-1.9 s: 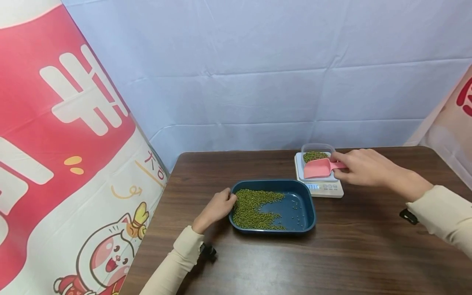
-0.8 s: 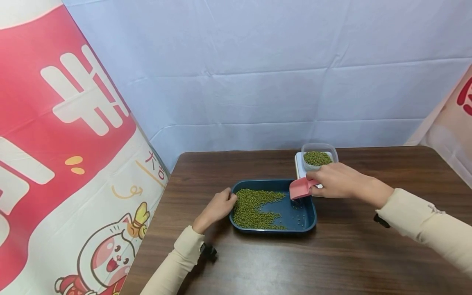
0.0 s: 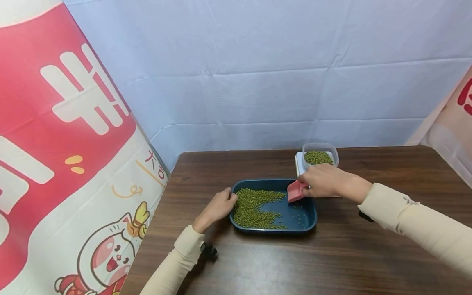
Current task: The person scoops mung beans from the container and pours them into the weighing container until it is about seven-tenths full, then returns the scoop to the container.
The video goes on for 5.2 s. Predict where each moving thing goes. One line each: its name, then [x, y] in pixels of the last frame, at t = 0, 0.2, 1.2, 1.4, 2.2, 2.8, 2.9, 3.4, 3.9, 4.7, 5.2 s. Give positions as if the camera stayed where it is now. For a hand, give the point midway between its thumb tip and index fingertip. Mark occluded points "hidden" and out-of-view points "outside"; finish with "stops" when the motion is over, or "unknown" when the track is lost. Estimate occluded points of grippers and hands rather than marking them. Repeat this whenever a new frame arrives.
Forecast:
pink plastic scoop: [299, 190] [297, 190] [285, 189] [281, 190] [272, 190] [265, 191] [265, 191] [262, 194] [260, 197] [255, 208] [254, 210]
right hand: [308, 189] [307, 189] [296, 189] [293, 189] [284, 189] [278, 190] [278, 190] [276, 192] [274, 196] [267, 208] [267, 211]

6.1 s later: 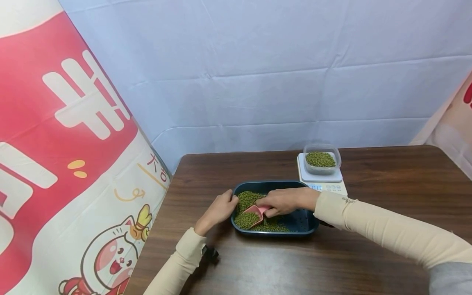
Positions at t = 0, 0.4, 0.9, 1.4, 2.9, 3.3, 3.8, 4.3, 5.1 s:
pink plastic scoop: [256, 213] [255, 212] [257, 209] [260, 205] [274, 194] [277, 188] [287, 179] [298, 169] [318, 156]
right hand: [271, 214] [270, 212] [271, 209] [276, 205] [294, 195] [298, 190] [306, 183] [317, 174] [333, 160]

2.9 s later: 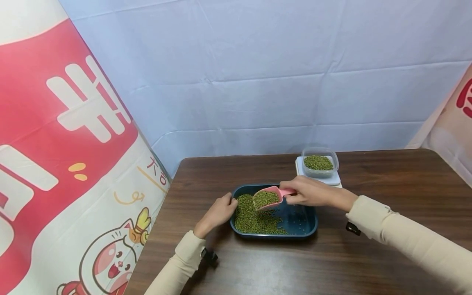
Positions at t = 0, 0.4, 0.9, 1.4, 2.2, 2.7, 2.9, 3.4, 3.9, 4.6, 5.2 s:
pink plastic scoop: [273, 196] [276, 190] [285, 182] [296, 172] [316, 158] [325, 154] [328, 153] [332, 152] [336, 154] [340, 155] [342, 156]
right hand: [292, 197] [296, 192] [304, 185] [315, 176] [330, 162] [340, 159] [343, 157] [347, 157] [350, 159] [355, 161] [357, 161]

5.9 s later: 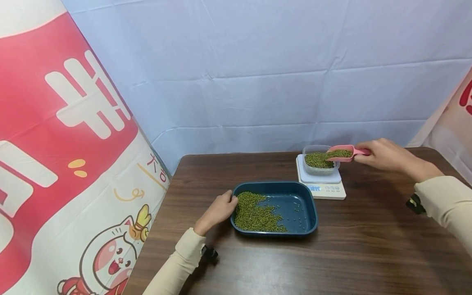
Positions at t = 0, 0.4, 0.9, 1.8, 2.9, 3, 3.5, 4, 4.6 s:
pink plastic scoop: [345, 152] [344, 151] [343, 150] [342, 150] [343, 151] [344, 150] [342, 152] [332, 157] [315, 164]
right hand: [361, 157] [359, 155] [357, 154] [354, 154] [357, 152] [358, 152] [358, 154] [348, 160] [331, 167]

